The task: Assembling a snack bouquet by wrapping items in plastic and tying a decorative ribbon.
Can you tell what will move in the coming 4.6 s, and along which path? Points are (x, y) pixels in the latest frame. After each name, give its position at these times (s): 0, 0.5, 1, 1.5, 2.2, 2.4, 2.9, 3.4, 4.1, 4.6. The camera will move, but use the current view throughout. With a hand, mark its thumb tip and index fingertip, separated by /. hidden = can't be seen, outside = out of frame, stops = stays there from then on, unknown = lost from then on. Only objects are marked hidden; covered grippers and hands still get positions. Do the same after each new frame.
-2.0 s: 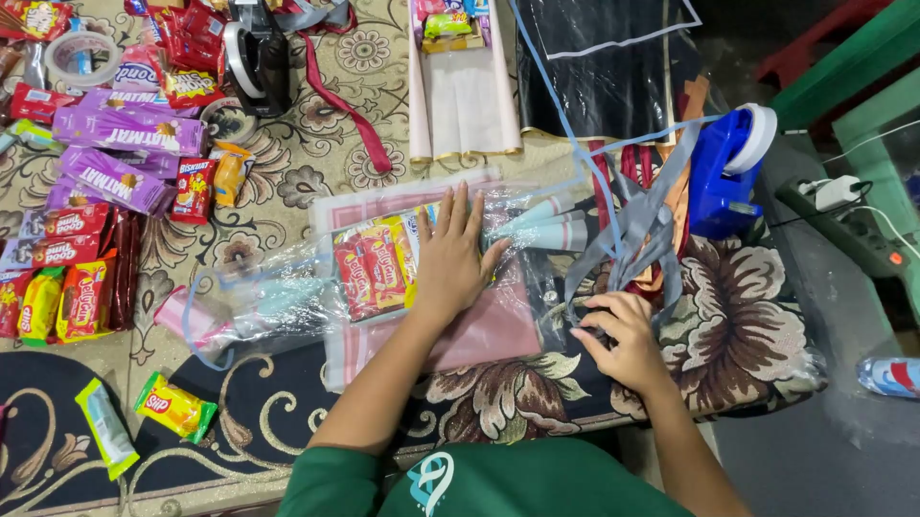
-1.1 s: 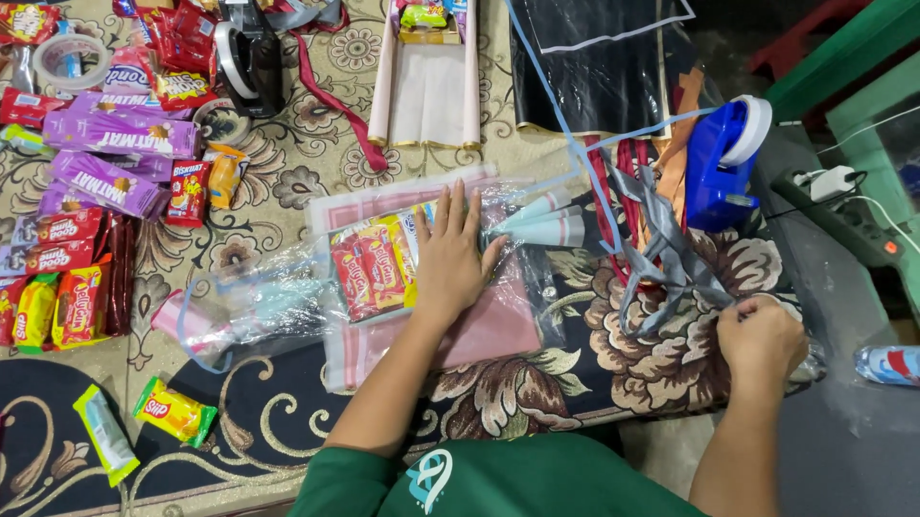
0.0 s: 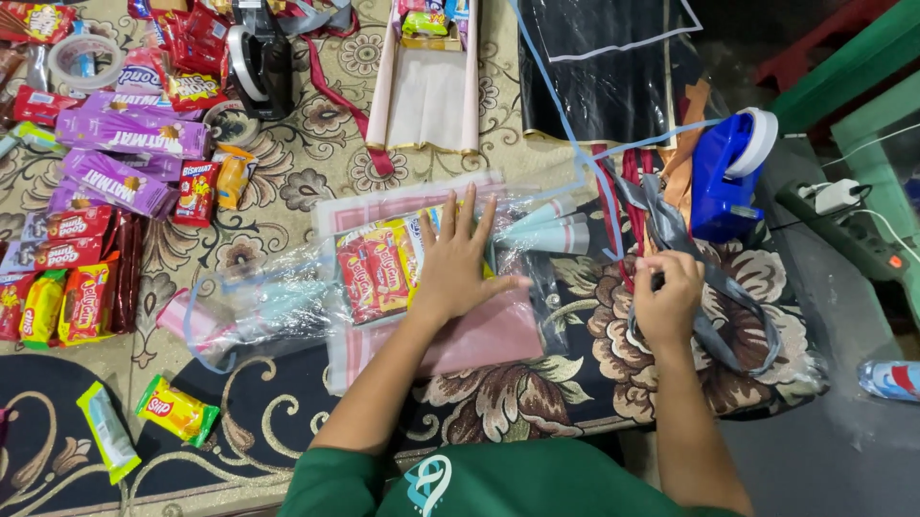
dark red satin ribbon: (611, 208) (622, 211) (632, 206) (728, 203) (601, 254) (585, 258) (577, 251) (604, 273) (515, 282) (500, 283)
left hand: (535, 281)/(495, 199) (512, 300)/(524, 181) (516, 278)/(507, 196) (526, 254)/(502, 189) (501, 231)/(497, 210) (506, 231)/(503, 206) (512, 238)/(507, 218) (516, 244)/(514, 224) (536, 215)/(517, 183) (481, 169)/(494, 148)
right hand: (640, 264)/(645, 267) (631, 266)/(640, 271) (644, 249)/(647, 244) (719, 222)/(729, 192) (513, 251)/(522, 235) (506, 233)/(509, 220) (505, 236)/(511, 210) (523, 282)/(510, 267) (486, 323)/(495, 319) (507, 281)/(476, 278)

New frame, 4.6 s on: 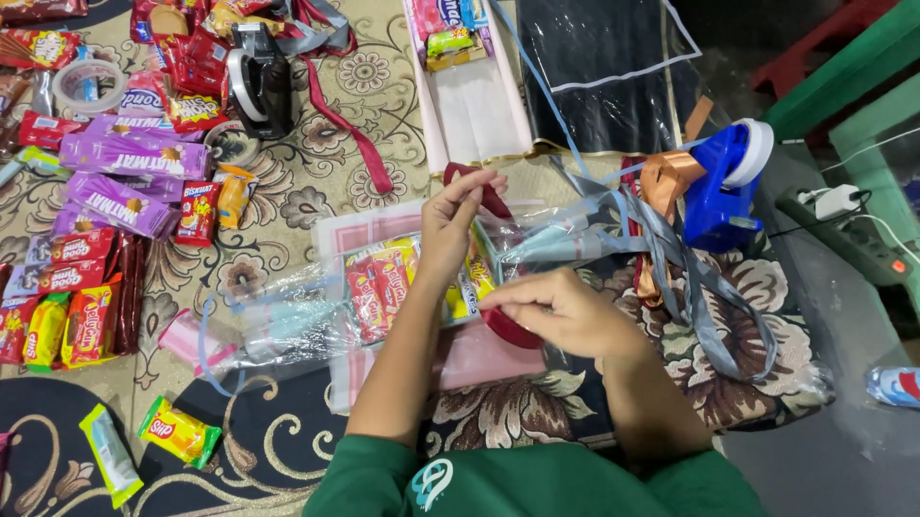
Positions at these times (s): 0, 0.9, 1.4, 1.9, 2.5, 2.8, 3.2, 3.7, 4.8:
dark red satin ribbon: (502, 313) (512, 232) (485, 263) (503, 268) (514, 228) (513, 213) (511, 220) (515, 263) (518, 265)
left hand: (481, 190)/(494, 169) (506, 227)/(509, 239) (503, 235)/(512, 226) (494, 227)/(517, 229) (515, 230)/(522, 207) (513, 223)/(517, 215) (507, 220)/(516, 211) (480, 176)/(481, 183) (514, 248)/(512, 234)
right hand: (510, 303)/(478, 300) (510, 198)/(509, 246) (504, 282)/(492, 283) (517, 238)/(503, 217) (542, 202)/(531, 188) (550, 198)/(561, 192) (513, 215)/(517, 217) (534, 312)/(523, 314) (517, 291)/(519, 278)

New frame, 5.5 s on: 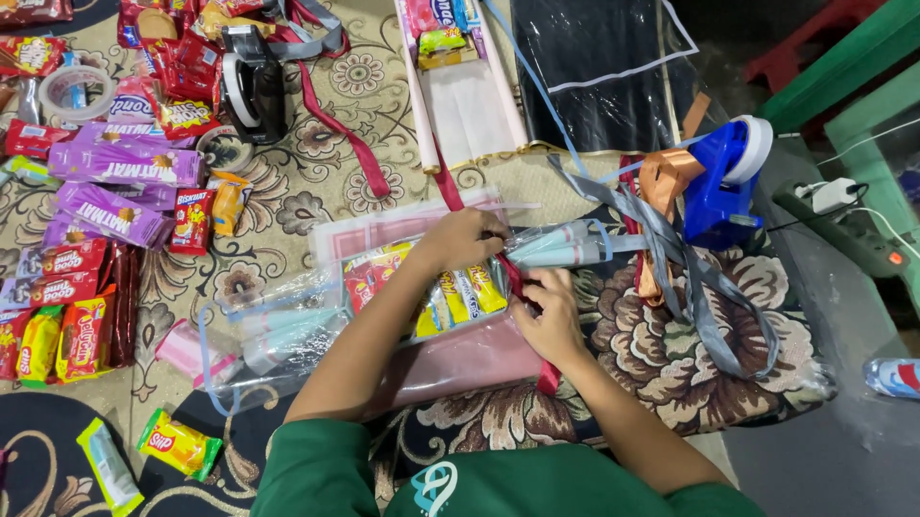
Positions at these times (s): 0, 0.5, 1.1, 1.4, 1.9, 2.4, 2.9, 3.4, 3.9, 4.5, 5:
left hand: (503, 244)/(508, 243) (505, 271)/(510, 241) (495, 232)/(506, 235) (479, 243)/(500, 238) (501, 245)/(500, 240) (494, 228)/(489, 232) (495, 224)/(486, 222) (482, 202)/(473, 201) (488, 233)/(491, 222) (477, 205)/(481, 209) (501, 212)/(496, 224)
right hand: (516, 300)/(519, 298) (507, 301)/(507, 287) (511, 307)/(515, 285) (519, 293)/(516, 293) (517, 295)/(514, 301) (510, 295)/(509, 300) (526, 317)/(531, 334) (533, 338)/(537, 356) (502, 313)/(512, 294) (510, 311)/(504, 314) (507, 244)/(505, 219)

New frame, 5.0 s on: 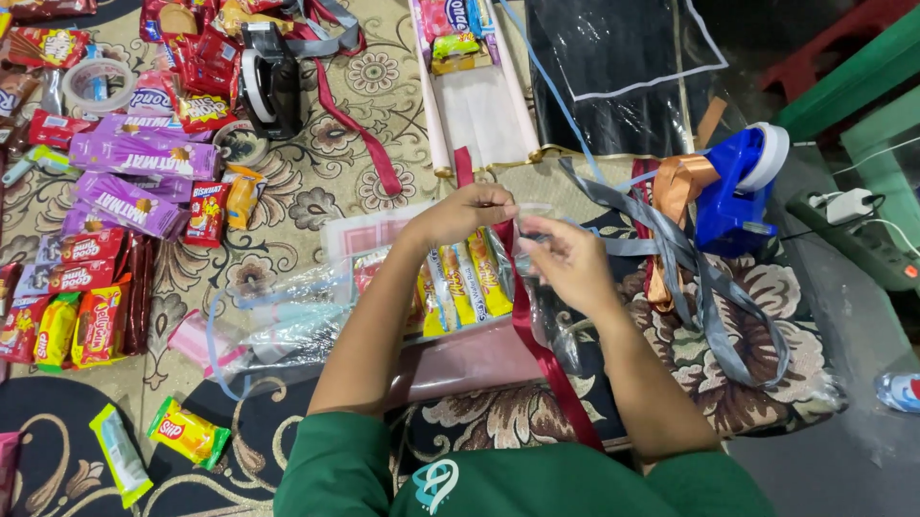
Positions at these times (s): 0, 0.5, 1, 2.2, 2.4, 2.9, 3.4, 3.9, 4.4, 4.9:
dark red satin ribbon: (519, 283) (518, 284) (519, 282) (520, 278) (521, 276) (521, 278) (521, 277) (517, 261) (519, 270) (525, 267)
left hand: (518, 212)/(512, 224) (497, 233)/(519, 197) (507, 228)/(515, 219) (511, 238)/(515, 242) (512, 238)/(515, 242) (511, 239)/(516, 243) (517, 245)/(522, 243) (513, 245)/(520, 244) (508, 252)/(517, 247) (506, 264)/(514, 256)
right hand: (523, 243)/(522, 218) (514, 233)/(511, 221) (516, 229)/(516, 216) (532, 299)/(527, 292) (532, 300)/(528, 288) (533, 304)/(527, 298) (519, 286)/(526, 278) (514, 261)/(524, 246) (521, 264)/(523, 267) (531, 260)/(549, 262)

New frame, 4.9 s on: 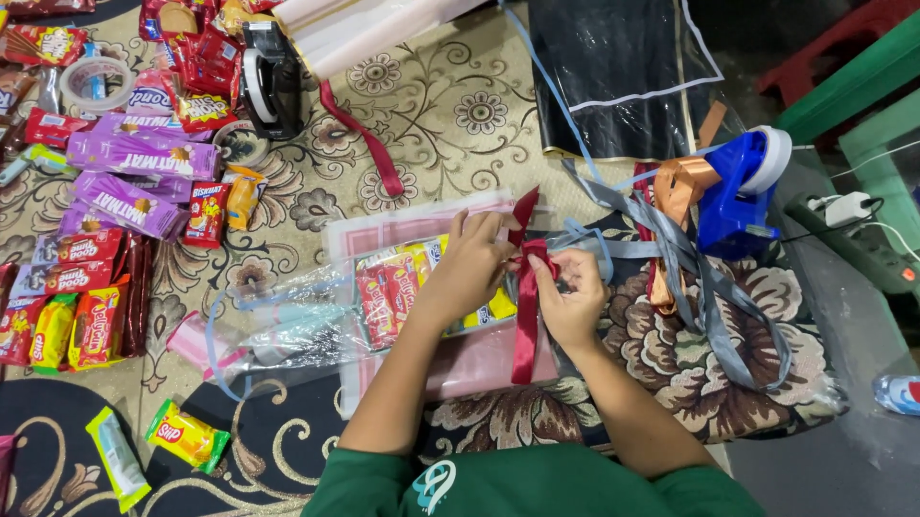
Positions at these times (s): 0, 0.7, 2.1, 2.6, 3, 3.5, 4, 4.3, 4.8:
left hand: (508, 265)/(516, 256) (513, 258)/(510, 253) (508, 246)/(506, 259) (502, 277)/(508, 263) (502, 268)/(516, 249) (506, 258)/(526, 253) (521, 259)/(523, 246) (520, 258)/(523, 243) (518, 252)/(525, 244)
right hand: (533, 261)/(551, 262) (508, 278)/(516, 264) (531, 272)/(519, 266) (533, 268)/(523, 264) (534, 266)/(523, 266) (541, 283)/(536, 257) (532, 300)/(547, 284) (529, 289)/(540, 284) (546, 284)/(536, 288)

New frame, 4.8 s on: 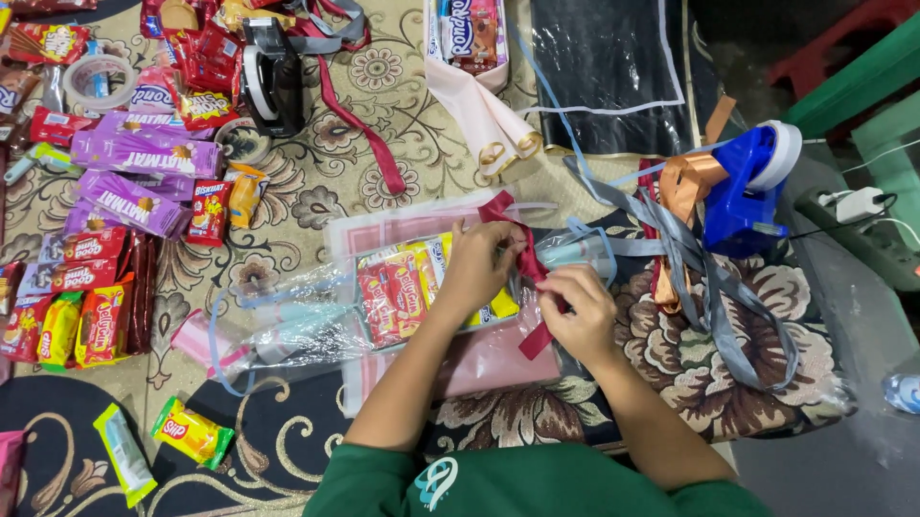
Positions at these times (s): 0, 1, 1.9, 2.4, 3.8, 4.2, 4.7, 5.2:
left hand: (519, 250)/(526, 241) (517, 239)/(522, 232) (519, 219)/(534, 208) (514, 213)/(530, 205) (547, 219)/(552, 214) (526, 190)/(512, 195) (520, 240)/(516, 231) (514, 238)/(512, 232)
right hand: (547, 282)/(536, 286) (529, 294)/(525, 298) (533, 308)/(532, 312) (540, 323)/(536, 321) (545, 310)/(548, 303) (585, 287)/(591, 285) (526, 238)/(525, 226) (539, 237)/(535, 226)

